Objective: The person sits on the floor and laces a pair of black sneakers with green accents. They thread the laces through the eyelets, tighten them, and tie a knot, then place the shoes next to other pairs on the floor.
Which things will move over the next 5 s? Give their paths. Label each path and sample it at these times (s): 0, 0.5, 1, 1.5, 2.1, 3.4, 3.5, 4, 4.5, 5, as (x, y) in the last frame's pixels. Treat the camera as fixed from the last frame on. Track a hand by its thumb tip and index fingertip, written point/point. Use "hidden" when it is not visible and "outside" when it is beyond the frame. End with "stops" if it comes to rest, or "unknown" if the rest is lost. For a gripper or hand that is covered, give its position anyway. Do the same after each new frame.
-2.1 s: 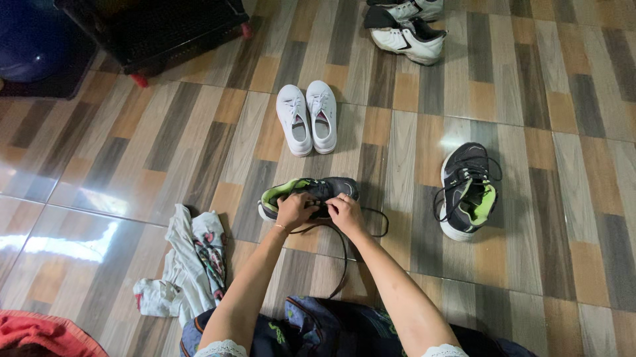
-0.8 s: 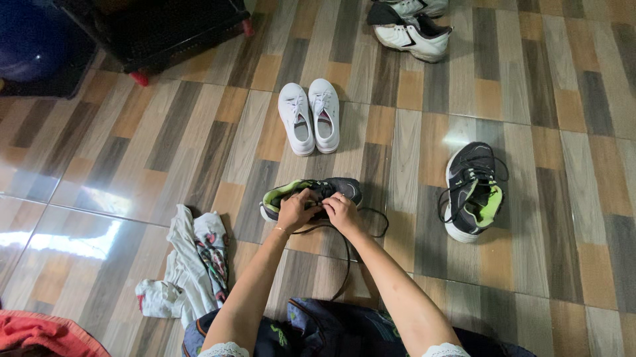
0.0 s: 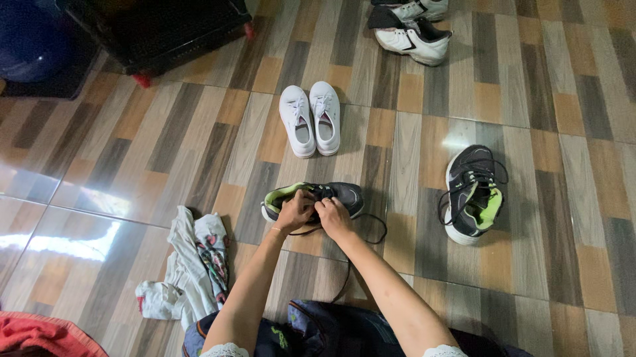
black shoelace: (340, 229) (338, 230) (318, 227) (310, 212) (323, 198) (324, 189) stops
left hand: (313, 208)/(308, 197) (311, 206)/(308, 196) (315, 207)/(313, 196) (320, 202)/(318, 200) (310, 196)/(304, 204) (306, 187)/(304, 185) (306, 186)/(305, 185) (305, 181)/(302, 184) (306, 185)/(305, 187) (309, 193)/(307, 195)
right hand: (321, 208)/(321, 209) (312, 202)/(315, 202) (290, 160)/(289, 159) (353, 123)/(347, 120) (329, 182)/(332, 170) (324, 218)/(329, 190) (323, 218)/(329, 190) (321, 217)/(326, 192) (318, 207)/(321, 202) (320, 200)/(324, 197)

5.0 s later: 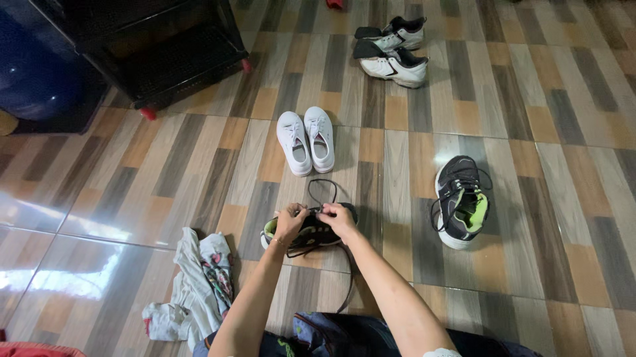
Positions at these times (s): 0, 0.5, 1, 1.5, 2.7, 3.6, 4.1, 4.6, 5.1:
black shoelace: (319, 206) (325, 211) (329, 210) (330, 208) (327, 206) (315, 222) (316, 226) stops
left hand: (307, 210)/(305, 213) (312, 224)/(305, 222) (307, 238)/(310, 232) (308, 237)/(304, 229) (317, 281)/(305, 271) (308, 217)/(300, 214) stops
right hand: (318, 216)/(322, 213) (326, 192)/(326, 194) (343, 175)/(342, 178) (375, 143)/(375, 143) (362, 165)/(358, 162) (322, 202)/(323, 201) (319, 214)/(316, 211) stops

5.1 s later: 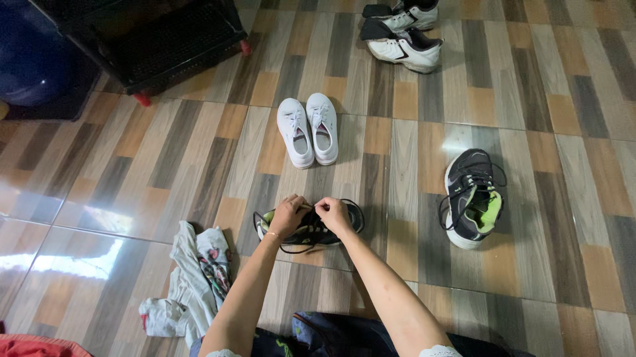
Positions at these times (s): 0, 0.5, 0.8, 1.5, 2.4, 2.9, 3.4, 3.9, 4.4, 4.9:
black sneaker with green lining: (307, 225) (306, 225) (307, 225) (308, 225) (308, 224) (299, 232) (278, 213) (300, 225) (305, 233) (299, 236)
black shoelace: (315, 222) (315, 222) (315, 222) (315, 222) (315, 220) (299, 210) (277, 194) (305, 211) (317, 206) (301, 218)
left hand: (308, 210)/(305, 206) (306, 211)/(306, 205) (307, 211)/(306, 205) (307, 212)/(306, 205) (306, 206)/(301, 206) (290, 196)/(285, 200) (270, 200)/(255, 190) (291, 219)/(301, 204) (295, 223)/(307, 214) (279, 210)/(285, 207)
right hand: (317, 207)/(317, 206) (318, 207)/(317, 208) (317, 206)/(316, 207) (314, 205)/(315, 206) (315, 205)/(316, 198) (303, 228)/(316, 189) (327, 215)/(330, 192) (333, 203)/(331, 192) (345, 196)/(344, 192) (328, 216)/(322, 195)

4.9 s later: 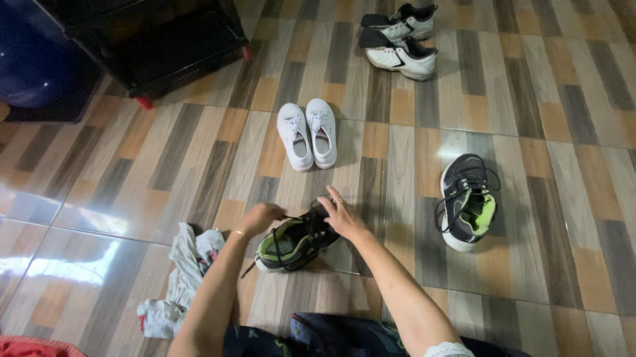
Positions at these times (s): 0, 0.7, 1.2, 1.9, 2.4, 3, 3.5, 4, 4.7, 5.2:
black sneaker with green lining: (298, 239) (295, 234) (296, 233) (300, 231) (295, 235) (299, 230) (294, 228) (305, 209) (302, 221) (298, 216)
black shoelace: (300, 222) (274, 209) (291, 218) (289, 217) (285, 211) (301, 221) (306, 218) (311, 225) (307, 248) (307, 242)
left hand: (278, 214)/(284, 211) (152, 186)/(163, 183) (275, 223)/(275, 230) (275, 237)/(282, 229) (310, 267)/(316, 262) (294, 248)/(296, 236) (292, 233)/(289, 225) (290, 209)/(288, 192) (279, 208)/(277, 189) (275, 206)/(275, 186)
right hand: (327, 220)/(321, 199) (329, 216)/(324, 198) (314, 231)/(314, 229) (299, 230)/(302, 230) (305, 198)/(298, 199) (342, 181)/(337, 169) (317, 202)/(315, 195) (304, 183)/(302, 178) (306, 200)/(307, 195) (307, 190)/(304, 178)

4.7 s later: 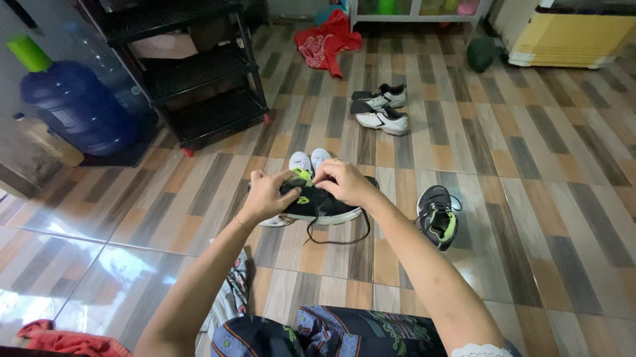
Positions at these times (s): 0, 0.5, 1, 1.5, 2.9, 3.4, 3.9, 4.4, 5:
black sneaker with green lining: (314, 200) (312, 195) (315, 195) (317, 195) (334, 202) (311, 240) (313, 217) (317, 204) (315, 186)
black shoelace: (318, 217) (318, 214) (319, 215) (320, 214) (339, 220) (336, 207) (332, 193) (328, 190) (328, 180)
left hand: (300, 193)/(298, 182) (299, 185)/(299, 176) (299, 185)/(300, 176) (305, 186)/(302, 176) (325, 200)/(327, 190) (314, 238)/(320, 229) (320, 209)/(322, 198) (322, 198)/(325, 186) (317, 189)/(317, 175)
right hand: (317, 186)/(318, 182) (318, 179)/(316, 172) (316, 178)/(316, 173) (315, 178)/(316, 168) (319, 165)/(318, 163) (372, 112)/(367, 110) (322, 205)/(331, 188) (330, 193)/(335, 192) (333, 191)/(337, 192)

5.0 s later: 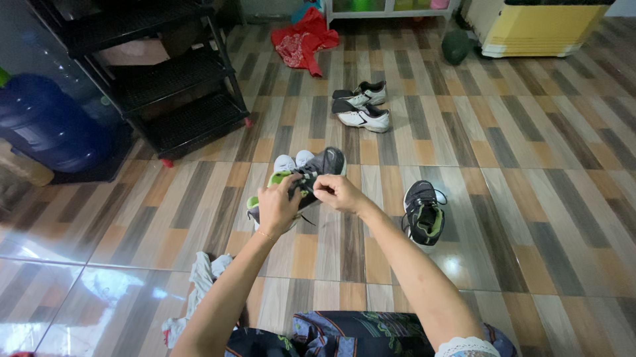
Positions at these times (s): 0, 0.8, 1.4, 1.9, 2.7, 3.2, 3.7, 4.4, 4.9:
black sneaker with green lining: (297, 188) (280, 202) (288, 234) (295, 237) (296, 244) (297, 243) (297, 247) stops
black shoelace: (310, 181) (289, 209) (298, 231) (305, 239) (297, 232) (299, 233) (293, 232) (292, 237) (293, 238)
left hand: (299, 191)/(298, 177) (283, 205)/(280, 194) (290, 236)/(287, 226) (287, 238)/(286, 232) (286, 249)/(281, 243) (286, 244)/(282, 240) (284, 244)/(283, 244) (284, 245)/(286, 247) (287, 247)/(287, 249)
right hand: (315, 192)/(319, 193) (296, 234)/(300, 233) (326, 249)/(329, 248) (320, 247)/(324, 245) (307, 239)/(306, 236) (323, 227)/(321, 216) (301, 232)/(299, 232) (291, 243)/(294, 242) (291, 246)/(295, 246)

